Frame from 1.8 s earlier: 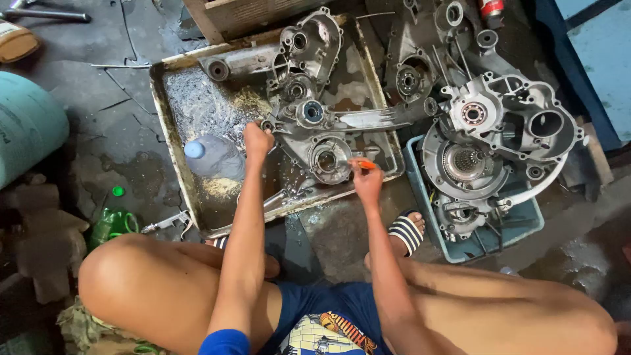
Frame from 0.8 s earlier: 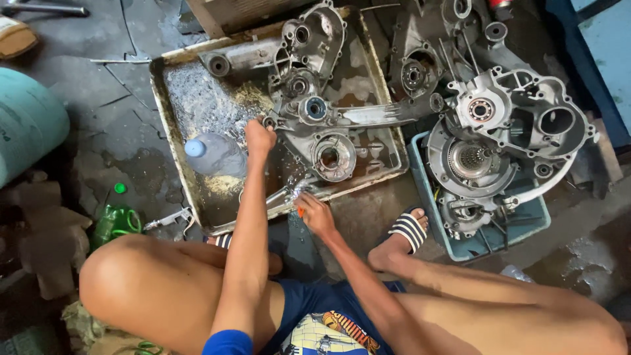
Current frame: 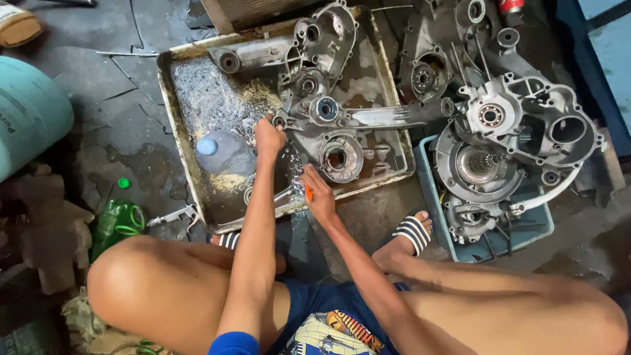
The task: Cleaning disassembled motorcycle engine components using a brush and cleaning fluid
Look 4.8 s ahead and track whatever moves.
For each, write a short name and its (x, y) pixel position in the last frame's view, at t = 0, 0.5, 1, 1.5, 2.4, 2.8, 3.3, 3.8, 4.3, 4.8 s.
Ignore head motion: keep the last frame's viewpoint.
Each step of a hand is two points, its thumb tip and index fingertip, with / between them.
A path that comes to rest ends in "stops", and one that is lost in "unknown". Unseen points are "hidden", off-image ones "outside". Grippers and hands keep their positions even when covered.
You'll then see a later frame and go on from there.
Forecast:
orange-handled brush: (308, 191) (295, 174) (301, 200) (322, 199) (353, 148) (365, 143) (364, 143) (365, 142) (369, 148) (372, 146)
right hand: (301, 181)/(299, 178) (287, 167)/(285, 163) (297, 200)/(296, 194) (314, 193)/(311, 191) (342, 149)/(342, 146) (352, 141)/(351, 140) (351, 142)/(350, 142) (349, 141)/(350, 140) (360, 148)/(360, 149) (361, 147)/(359, 147)

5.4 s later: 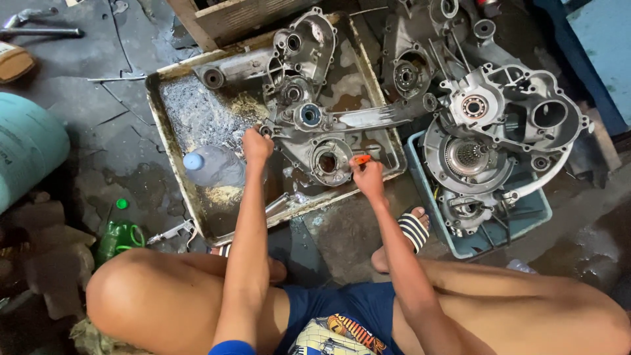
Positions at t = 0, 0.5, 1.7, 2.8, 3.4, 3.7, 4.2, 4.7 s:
orange-handled brush: (361, 160) (356, 163) (353, 163) (347, 156) (343, 150) (340, 158) stops
right hand: (350, 162)/(351, 164) (345, 166)/(345, 168) (341, 166)/(344, 168) (334, 151)/(332, 153) (328, 155)/(326, 154) (322, 156)/(323, 158) (325, 157)/(325, 158) (321, 161)/(321, 163)

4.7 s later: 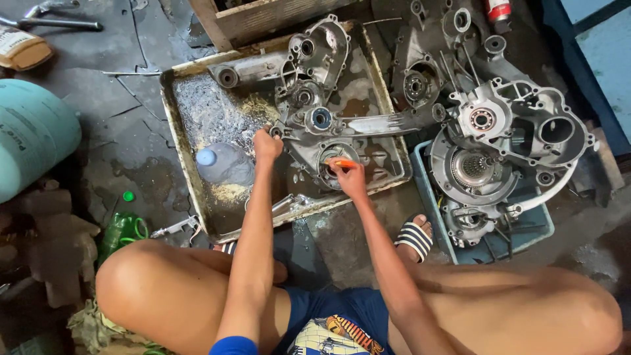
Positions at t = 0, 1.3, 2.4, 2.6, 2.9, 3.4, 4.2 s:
orange-handled brush: (343, 164) (338, 161) (339, 165) (341, 166) (343, 166) (348, 167) (360, 168)
right hand: (327, 164)/(328, 165) (322, 163)/(323, 164) (324, 167)/(325, 169) (328, 169)/(329, 171) (334, 176)/(334, 176) (340, 175)/(339, 176) (351, 174)/(349, 172)

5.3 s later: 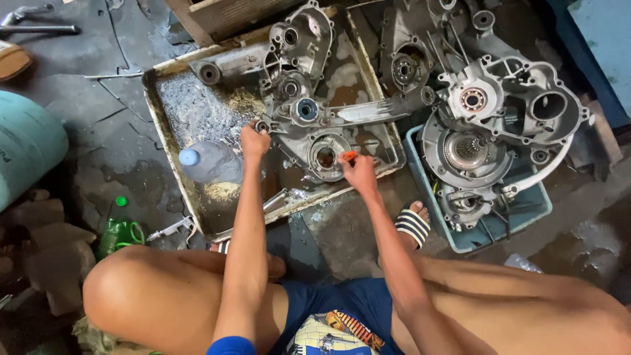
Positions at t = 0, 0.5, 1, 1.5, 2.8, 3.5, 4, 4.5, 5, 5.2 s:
orange-handled brush: (349, 157) (344, 162) (341, 162) (341, 167) (338, 160) (337, 161) (337, 161) (340, 162) (336, 163) (341, 159)
right hand: (340, 163)/(339, 163) (336, 167)/(333, 166) (328, 165)/(329, 163) (327, 164)/(326, 163) (323, 161)/(320, 160) (325, 160)/(320, 158) (326, 164)/(320, 161) (327, 162)/(324, 162) (328, 167)/(321, 162) (332, 161)/(323, 158)

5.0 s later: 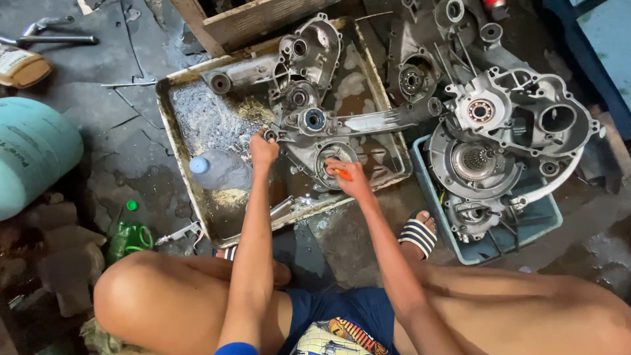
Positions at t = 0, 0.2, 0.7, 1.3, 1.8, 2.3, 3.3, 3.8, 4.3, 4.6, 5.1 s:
orange-handled brush: (341, 174) (346, 169) (347, 170) (345, 172) (341, 171) (350, 166) (348, 163) (354, 161) (355, 162) (357, 164) (357, 172)
right hand: (333, 177)/(326, 172) (337, 171)/(328, 168) (333, 169)/(329, 169) (333, 171)/(328, 170) (332, 171)/(325, 170) (336, 160)/(333, 160) (342, 161)/(334, 159) (346, 160)/(340, 158) (345, 160)/(341, 163) (350, 165)/(348, 165) (350, 169)/(346, 170)

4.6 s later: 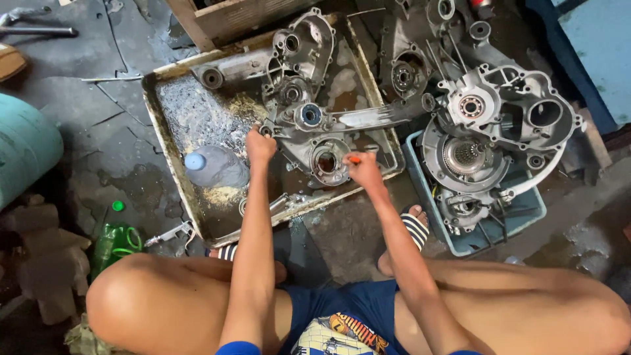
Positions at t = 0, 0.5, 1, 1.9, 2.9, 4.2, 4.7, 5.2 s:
orange-handled brush: (353, 160) (353, 168) (355, 169) (348, 171) (347, 170) (349, 168) (339, 171) (338, 162)
right hand: (346, 161)/(343, 161) (346, 165)/(342, 166) (340, 173)/(340, 172) (337, 174)/(338, 179) (333, 175)/(332, 175) (339, 172)/(337, 173) (321, 173)/(320, 173) (318, 165)/(319, 163)

